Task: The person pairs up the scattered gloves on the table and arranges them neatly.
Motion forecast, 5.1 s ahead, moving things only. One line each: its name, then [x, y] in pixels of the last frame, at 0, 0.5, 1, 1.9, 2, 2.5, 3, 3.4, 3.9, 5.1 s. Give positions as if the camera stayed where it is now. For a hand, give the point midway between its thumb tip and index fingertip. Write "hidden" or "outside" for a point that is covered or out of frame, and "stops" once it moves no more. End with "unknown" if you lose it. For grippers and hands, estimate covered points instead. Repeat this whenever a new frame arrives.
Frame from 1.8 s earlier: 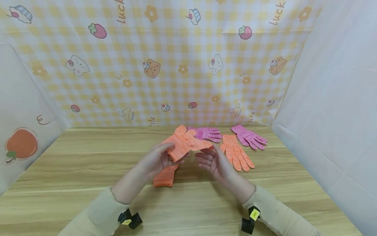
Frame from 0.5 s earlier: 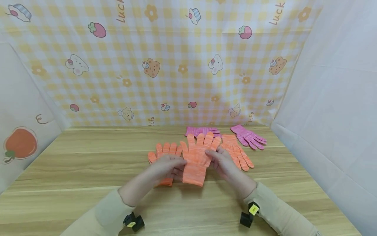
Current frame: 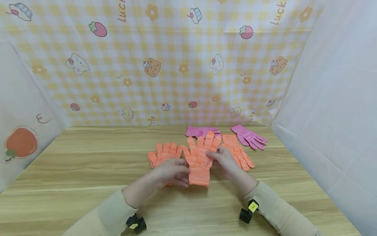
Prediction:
orange knit glove: [200, 158] [200, 160] [201, 162] [203, 165] stops
left hand: [190, 172] [190, 172] [192, 173] [191, 173] [191, 173] [190, 171] [190, 170] [194, 171] [195, 175] [195, 184]
right hand: [205, 151] [204, 152] [205, 155] [209, 154] [210, 153] [212, 152] [213, 152] [213, 152] [207, 159] [204, 167]

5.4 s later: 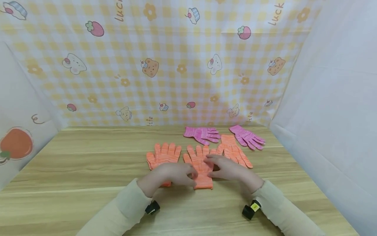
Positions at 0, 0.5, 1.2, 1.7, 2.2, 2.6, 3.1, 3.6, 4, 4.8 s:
left hand: [194, 183] [202, 171] [202, 170] [212, 153] [217, 145] [220, 144] [225, 144] [225, 143] [223, 142] [222, 143]
right hand: [203, 168] [209, 156] [224, 145] [237, 138] [244, 138] [245, 141] [245, 143] stops

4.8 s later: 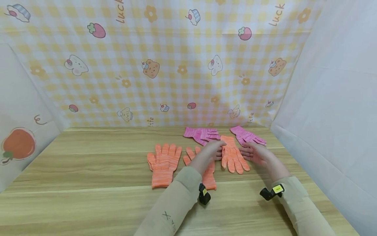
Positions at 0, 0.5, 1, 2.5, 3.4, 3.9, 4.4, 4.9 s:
orange knit glove: [232, 152] [232, 153] [233, 153] [232, 154] [232, 153] [230, 149] [229, 146] [225, 147]
left hand: [223, 144] [223, 145] [222, 144] [220, 145] [217, 145] [215, 147] [210, 149] [212, 154]
right hand: [243, 144] [243, 143] [240, 143] [237, 143] [236, 142] [235, 141] [233, 141] [231, 143]

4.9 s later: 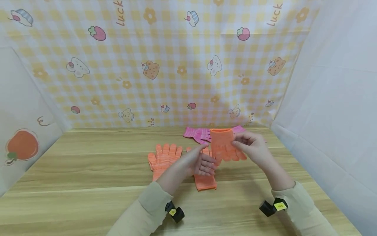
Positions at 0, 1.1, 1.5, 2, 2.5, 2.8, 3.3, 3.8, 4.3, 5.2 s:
orange knit glove: [224, 146] [215, 154] [216, 153] [214, 154] [212, 156] [210, 156] [209, 158] [207, 158] [205, 160] [203, 162]
left hand: [212, 153] [210, 154] [208, 154] [205, 153] [201, 152] [198, 154] [198, 160] [195, 161] [192, 160] [187, 158]
right hand: [230, 142] [225, 152] [225, 148] [225, 148] [221, 151] [219, 152] [216, 154] [215, 156] [212, 155] [209, 156]

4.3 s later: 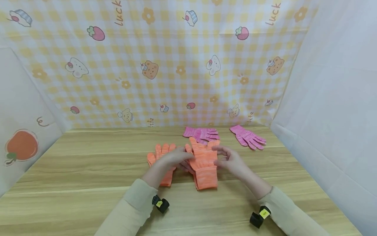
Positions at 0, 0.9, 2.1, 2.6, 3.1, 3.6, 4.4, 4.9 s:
left hand: [192, 159] [186, 158] [184, 155] [185, 156] [187, 161] [187, 160] [187, 160] [184, 156]
right hand: [211, 155] [208, 155] [208, 161] [211, 160] [210, 166] stops

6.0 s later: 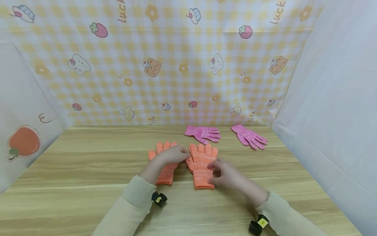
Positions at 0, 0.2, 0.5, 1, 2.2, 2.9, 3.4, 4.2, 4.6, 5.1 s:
left hand: [188, 157] [185, 159] [187, 158] [188, 144] [187, 148] [186, 146] [187, 149] [188, 151] [189, 153] [188, 147]
right hand: [205, 176] [205, 176] [205, 176] [205, 177] [205, 177] [205, 177] [205, 177] [205, 177] [205, 177] [210, 167]

